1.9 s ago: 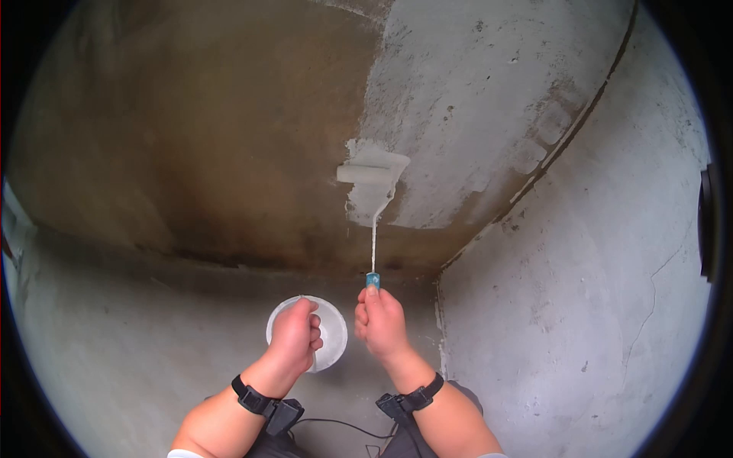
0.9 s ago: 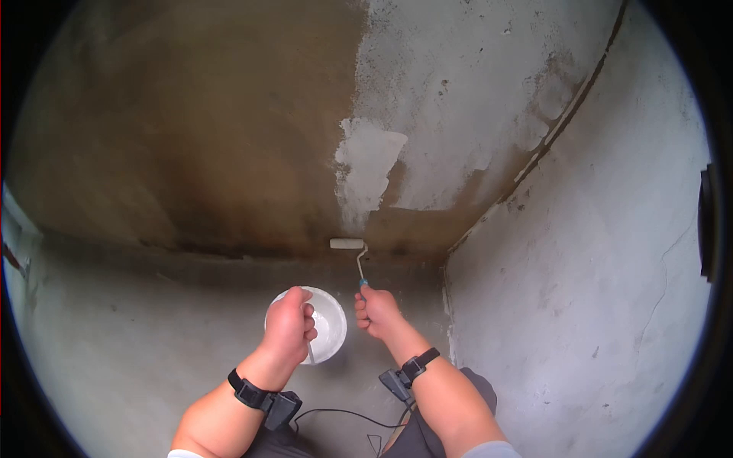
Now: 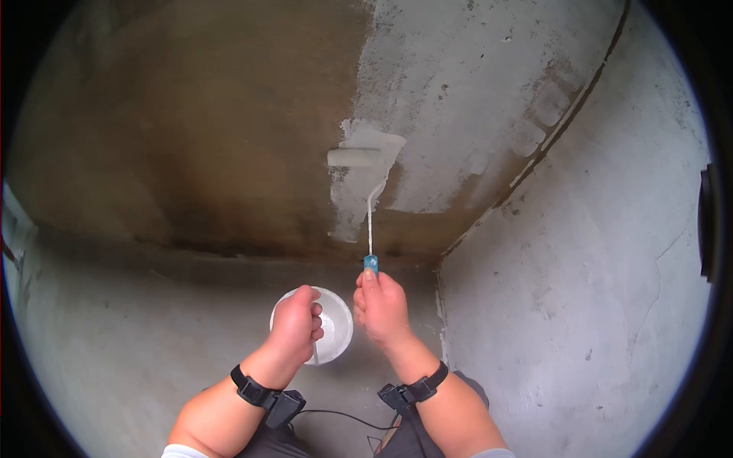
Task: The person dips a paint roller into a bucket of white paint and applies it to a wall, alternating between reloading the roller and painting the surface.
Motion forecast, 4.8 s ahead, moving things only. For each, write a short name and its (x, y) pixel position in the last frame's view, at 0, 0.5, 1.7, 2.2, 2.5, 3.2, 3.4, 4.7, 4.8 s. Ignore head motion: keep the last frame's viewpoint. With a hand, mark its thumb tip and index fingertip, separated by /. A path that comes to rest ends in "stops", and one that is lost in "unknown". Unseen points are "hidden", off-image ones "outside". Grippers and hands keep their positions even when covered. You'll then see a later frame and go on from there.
small paint roller with blue handle: (370, 206) (360, 231) (384, 241) (385, 228) (412, 192) (401, 238) (392, 250) (378, 258) (383, 255)
small white paint bucket: (314, 325) (316, 324) (327, 322) (326, 325) (330, 322) stops
left hand: (315, 293)/(322, 298) (320, 293)/(325, 298) (329, 292)/(334, 297) (334, 296)/(337, 301) (335, 297)/(339, 300) (345, 297)/(344, 303) stops
right hand: (371, 272)/(361, 286) (361, 284)/(354, 299) (389, 289)/(382, 302) (382, 279)/(376, 297) (409, 254)/(397, 271) (402, 283)/(394, 300) (396, 290)/(390, 307) (382, 292)/(378, 311) (382, 292)/(380, 311)

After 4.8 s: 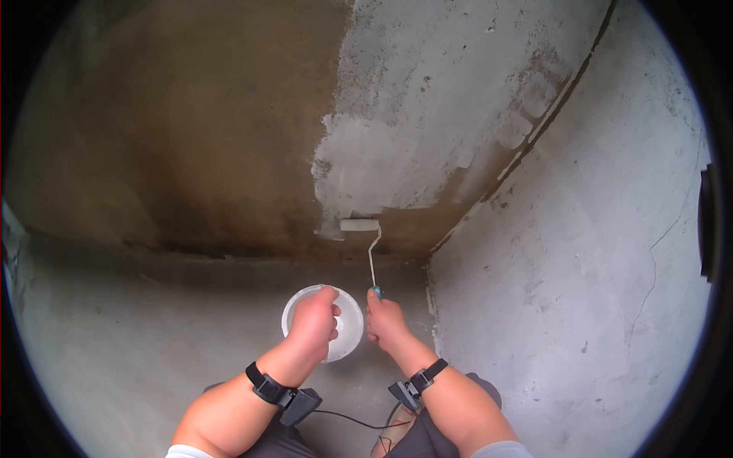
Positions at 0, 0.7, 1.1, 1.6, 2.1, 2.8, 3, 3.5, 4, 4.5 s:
small paint roller with blue handle: (371, 253) (362, 220) (353, 243) (355, 244) (347, 240) (288, 280) (271, 276) (208, 285) (185, 288) (195, 279)
small white paint bucket: (324, 324) (319, 325) (312, 324) (305, 323) (302, 326) (283, 333) (272, 326) (211, 328) (200, 339) (210, 325)
left hand: (337, 295)/(334, 301) (331, 297)/(330, 302) (329, 296)/(328, 302) (317, 291)/(322, 302) (314, 296)/(317, 301) (310, 290)/(316, 312) (292, 286)/(302, 303) (230, 294)/(243, 305) (205, 296)/(221, 307) (217, 286)/(233, 300)
right hand: (372, 290)/(371, 309) (357, 274)/(357, 293) (351, 286)/(350, 308) (374, 274)/(371, 293) (378, 274)/(375, 293) (322, 292)/(310, 319) (307, 290)/(300, 324) (254, 208)/(258, 224) (232, 171)/(243, 176) (252, 215)/(248, 197)

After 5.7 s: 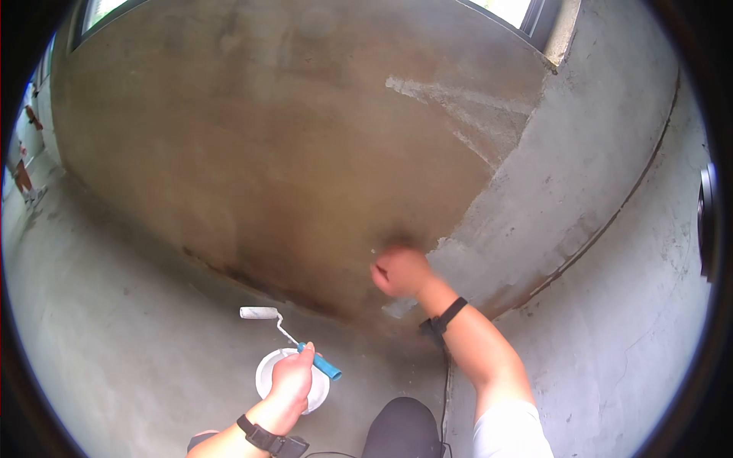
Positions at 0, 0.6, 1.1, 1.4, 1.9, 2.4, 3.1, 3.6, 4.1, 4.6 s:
small paint roller with blue handle: (287, 334) (292, 341) (312, 363) (354, 359) (433, 349) (430, 348) (437, 350) (440, 357) (436, 360) (422, 356)
small white paint bucket: (292, 381) (300, 389) (305, 422) (330, 423) (379, 432) (383, 441) (371, 429) (388, 437) (385, 430) (357, 425)
left hand: (311, 347)/(322, 359) (319, 357)/(329, 367) (350, 387)/(358, 400) (360, 392)/(378, 403) (393, 411)/(402, 414) (413, 431)/(419, 421) (401, 409)/(400, 410) (424, 410)/(419, 411) (409, 401)/(412, 413) (395, 399)/(399, 408)
right hand: (378, 269)/(388, 272) (371, 327)/(375, 315) (361, 383)/(349, 407) (388, 393)/(378, 414) (447, 391)/(446, 402) (433, 384)/(432, 392) (436, 377)/(436, 383) (441, 377)/(440, 384) (438, 381)/(438, 387) (427, 373)/(426, 379)

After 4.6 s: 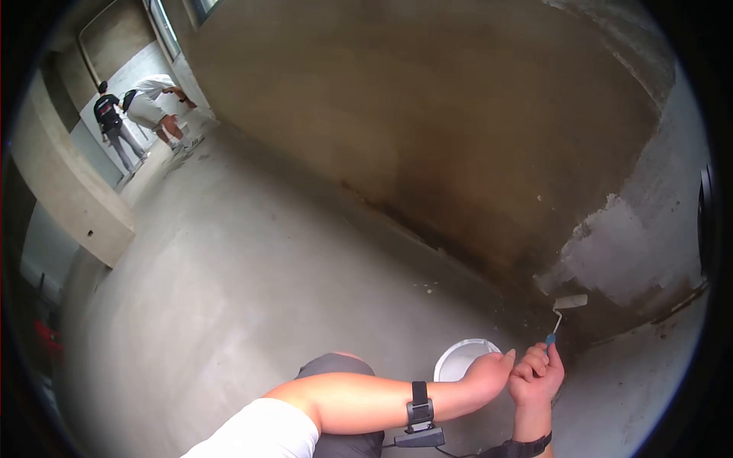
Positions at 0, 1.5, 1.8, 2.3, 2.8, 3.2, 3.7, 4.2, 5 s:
small paint roller with blue handle: (559, 321) (563, 325) (559, 326) (568, 337) (581, 334) (583, 330) (641, 335) (643, 319) (648, 329)
small white paint bucket: (468, 369) (468, 370) (473, 371) (500, 371) (511, 377) (509, 387) (507, 374) stops
left hand: (515, 356)/(513, 369) (521, 357)/(525, 372) (518, 358)/(519, 371) (532, 360)/(534, 367) (533, 359)/(533, 373) (536, 372)/(533, 383) (536, 361)/(531, 369) (524, 360)/(522, 367) (520, 358)/(519, 367)
right hand: (555, 343)/(551, 347) (553, 337)/(547, 344) (548, 340)/(544, 346) (551, 347)/(548, 352) (561, 348)/(556, 354) (563, 350)/(550, 353) (617, 360)/(605, 358) (608, 335)/(602, 342) (620, 335)/(614, 341)

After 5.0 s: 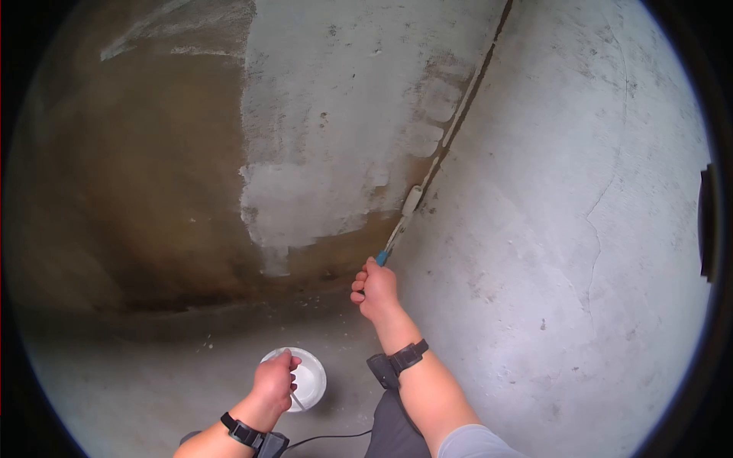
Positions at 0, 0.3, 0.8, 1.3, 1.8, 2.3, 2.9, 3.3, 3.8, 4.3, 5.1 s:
small paint roller with blue handle: (397, 229) (337, 248) (377, 239) (352, 254) (285, 292) (289, 353) (262, 363) (268, 365) (275, 366) stops
small white paint bucket: (292, 379) (291, 380) (283, 377) (276, 367) (250, 361) (237, 363) (239, 363) (256, 362) (265, 366) stops
left hand: (290, 354)/(299, 361) (294, 355)/(294, 357) (284, 351)/(289, 347) (275, 347)/(281, 347) (249, 343)/(249, 341) (228, 352)/(223, 349) (234, 353)/(237, 356) (249, 355)/(253, 358) (261, 359)/(262, 362) stops
right hand: (370, 259)/(366, 269) (318, 291)/(316, 302) (358, 270)/(354, 281) (332, 290)/(331, 303) (306, 329)/(318, 340) (333, 362)/(337, 360) (302, 376)/(300, 376) (304, 382)/(301, 381) (313, 377)/(309, 376) (303, 373)/(302, 372) (303, 372)/(302, 373)

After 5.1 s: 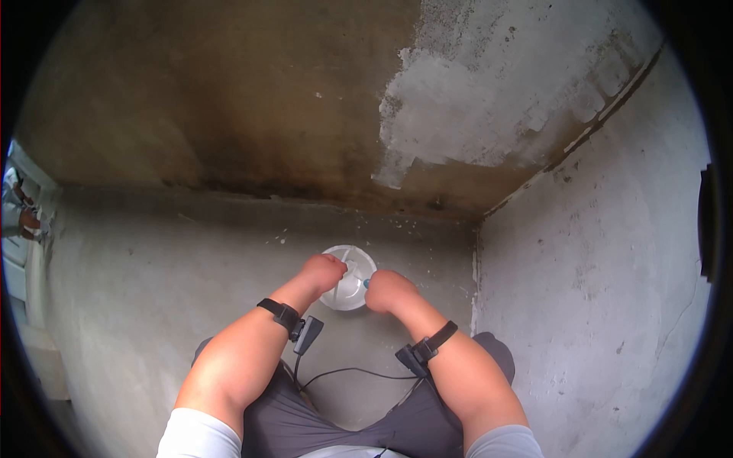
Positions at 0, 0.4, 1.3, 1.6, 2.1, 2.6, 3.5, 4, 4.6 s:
small paint roller with blue handle: (357, 279) (358, 280) (365, 289) (369, 291) (370, 292) (369, 296) (376, 288) (395, 248) (372, 269)
small white paint bucket: (345, 277) (346, 277) (341, 279) (338, 282) (338, 283) (338, 284) (342, 279) (336, 265) (341, 262)
left hand: (347, 268)/(346, 273) (350, 268)/(347, 273) (353, 261)/(349, 266) (351, 259)/(350, 264) (354, 259)/(354, 266) (356, 252)/(358, 265) (348, 259)/(351, 263) (336, 235)/(337, 242) (337, 226)/(342, 238)
right hand: (384, 299)/(381, 298) (390, 304)/(384, 302) (381, 298)/(384, 294) (384, 298)/(389, 291) (380, 295)/(387, 290) (387, 304)/(397, 297) (401, 299)/(414, 299) (424, 280)/(431, 279) (401, 291)/(408, 287)

